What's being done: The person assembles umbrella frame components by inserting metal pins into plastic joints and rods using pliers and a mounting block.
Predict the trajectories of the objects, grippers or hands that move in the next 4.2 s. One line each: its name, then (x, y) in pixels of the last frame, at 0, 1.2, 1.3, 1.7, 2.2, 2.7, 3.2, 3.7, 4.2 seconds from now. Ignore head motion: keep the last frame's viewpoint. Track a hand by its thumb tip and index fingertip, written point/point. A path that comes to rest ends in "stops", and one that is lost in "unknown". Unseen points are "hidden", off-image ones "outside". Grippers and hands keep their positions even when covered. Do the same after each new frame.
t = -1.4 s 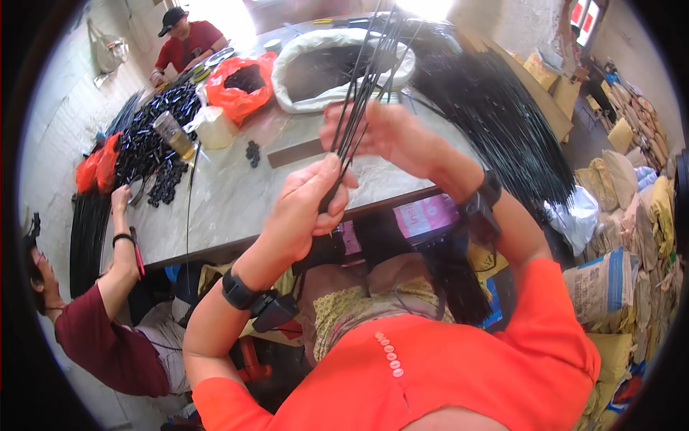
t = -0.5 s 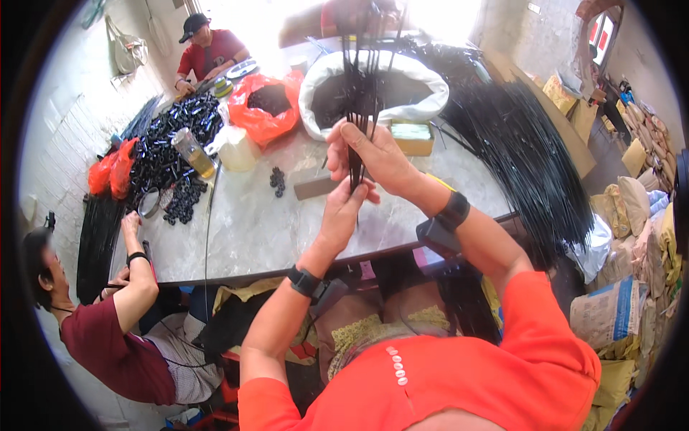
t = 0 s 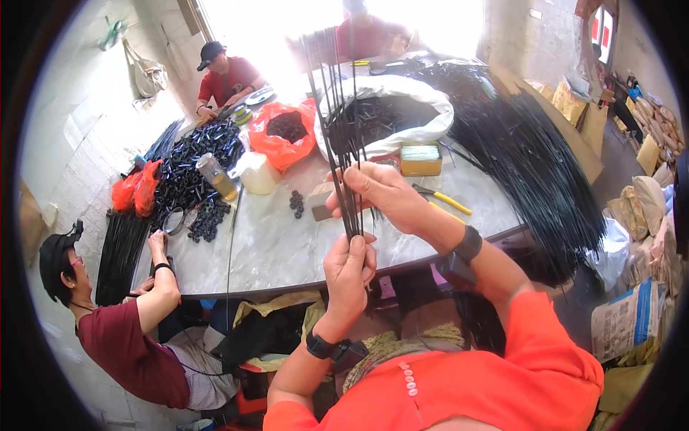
bundle of black umbrella ribs: (347, 172) (371, 202) (371, 203) (366, 221) (365, 230) (366, 231) (370, 234) (374, 236) (378, 252)
left hand: (358, 236)/(371, 239) (368, 266)/(383, 261) (368, 266)/(382, 260) (371, 263)/(378, 257) (377, 269)/(387, 259) (382, 286)/(389, 282) (387, 285)/(391, 281) (386, 294)/(390, 289) (382, 293)/(385, 286)
right hand: (348, 168)/(331, 180) (362, 191)/(347, 189) (362, 192)/(347, 190) (354, 202)/(347, 208) (351, 210)/(341, 211) (388, 177)/(338, 227) (354, 160)/(342, 177) (384, 229)/(373, 209) (369, 278)/(368, 268)

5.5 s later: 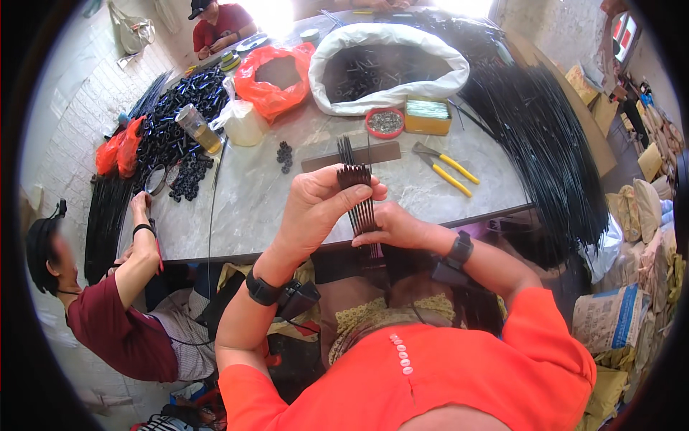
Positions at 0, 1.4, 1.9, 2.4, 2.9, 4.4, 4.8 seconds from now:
bundle of black umbrella ribs: (361, 210) (364, 217) (367, 219) (366, 217) (376, 196) (361, 231) (367, 213)
left hand: (366, 189)/(374, 177) (353, 196)/(363, 190) (344, 216)/(341, 209) stops
right hand: (357, 246)/(365, 235) (384, 157)/(380, 154) (354, 181)/(367, 186) (356, 180)/(360, 178) (361, 144)/(369, 128) (354, 185)/(349, 186) (353, 155)/(357, 160)

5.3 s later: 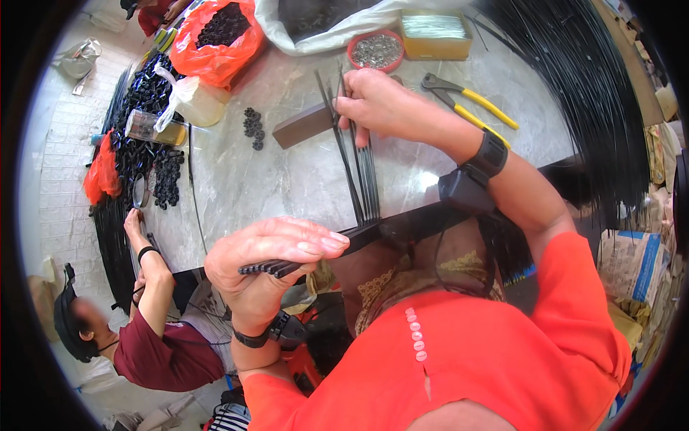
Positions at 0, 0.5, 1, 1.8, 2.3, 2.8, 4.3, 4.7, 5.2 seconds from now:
bundle of black umbrella ribs: (367, 212) (367, 213) (367, 213) (365, 216) (365, 216) (360, 213) (345, 220) (337, 231) (341, 234)
left hand: (318, 269)/(314, 249) (314, 269)/(309, 252) (314, 271)/(301, 256) (306, 262)/(306, 246) (310, 257)/(307, 240) (309, 243)/(310, 231) (329, 217)/(337, 193) (328, 207)/(337, 185) (333, 207)/(342, 187)
right hand: (342, 104)/(350, 120) (314, 82)/(318, 84) (313, 99)/(321, 85) (317, 133)/(333, 125) (319, 86)/(333, 80) (338, 138)/(336, 123) (442, 13)/(442, 12) (397, 149)/(389, 137) (402, 200)/(390, 185)

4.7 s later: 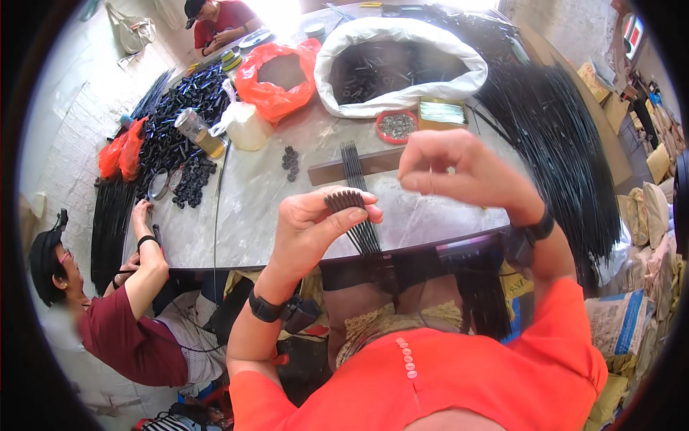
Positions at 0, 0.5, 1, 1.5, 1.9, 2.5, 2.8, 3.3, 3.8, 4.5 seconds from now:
thin metal pin: hidden (390, 198) (387, 199) (383, 197) (379, 194) (375, 190) (371, 190) (374, 193) (365, 192) (363, 190)
right hand: (412, 181)/(408, 174) (413, 205)/(407, 197) (412, 208)/(408, 204) (401, 210)/(388, 193) (394, 202)/(374, 190) (391, 196)/(375, 188) (389, 190)/(373, 189) (391, 198)/(374, 189) (382, 193)/(363, 186) (383, 195)/(359, 188)

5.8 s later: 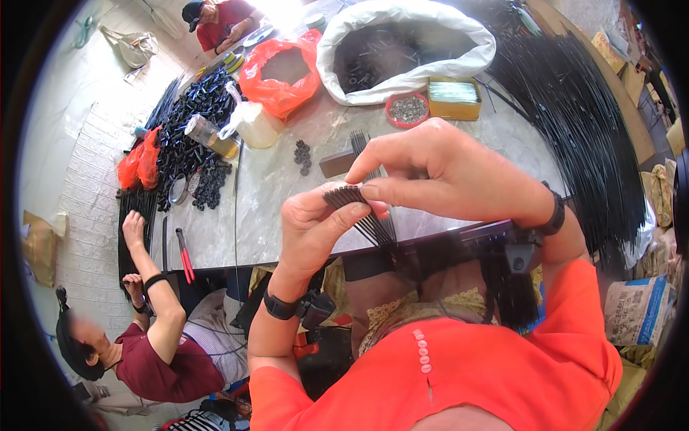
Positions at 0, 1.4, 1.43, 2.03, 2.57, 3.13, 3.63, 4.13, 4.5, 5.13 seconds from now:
thin metal pin: (356, 186) (341, 192) (341, 192) hidden hidden hidden hidden hidden hidden hidden
left hand: (365, 209)/(373, 195) (372, 215)/(379, 197) (372, 214)/(380, 197) (366, 207)/(378, 196) (365, 205)/(377, 198) (360, 207)/(375, 196) (357, 205)/(373, 195) (349, 205)/(370, 192) (354, 207)/(371, 196) (363, 208)/(372, 200)
right hand: (383, 190)/(374, 188) (360, 197)/(349, 195) (360, 196)/(348, 194) (359, 189)/(346, 190) (364, 187)/(359, 186) (362, 190)/(343, 186) (363, 185)/(351, 188) (360, 185)/(350, 186) (345, 195)/(348, 189) (321, 200)/(330, 187)

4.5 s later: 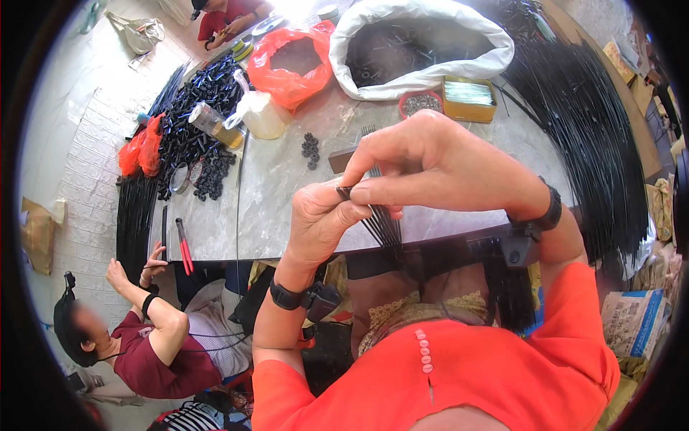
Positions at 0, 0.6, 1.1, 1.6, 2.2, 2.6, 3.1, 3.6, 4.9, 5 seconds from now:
bundle of black umbrella ribs: (384, 227) (384, 236) (381, 225) (390, 240) (384, 204) stops
thin metal pin: hidden hidden (368, 215) (397, 286) (362, 299) (359, 301) (364, 310) (351, 304) stops
left hand: (368, 208)/(385, 196) (376, 208)/(386, 200) (386, 236)/(394, 210) (404, 261)/(405, 249) (399, 258)/(400, 249) (399, 258)/(402, 249) (395, 257)/(401, 251) stops
right hand: (364, 196)/(364, 188) (337, 200)/(345, 185) (370, 208)/(378, 192) (364, 205)/(378, 189) (387, 170)/(386, 161) (474, 89)/(476, 89) (479, 79)/(476, 75) (412, 130)/(412, 129) (405, 133)/(404, 134) (404, 134)/(403, 134)

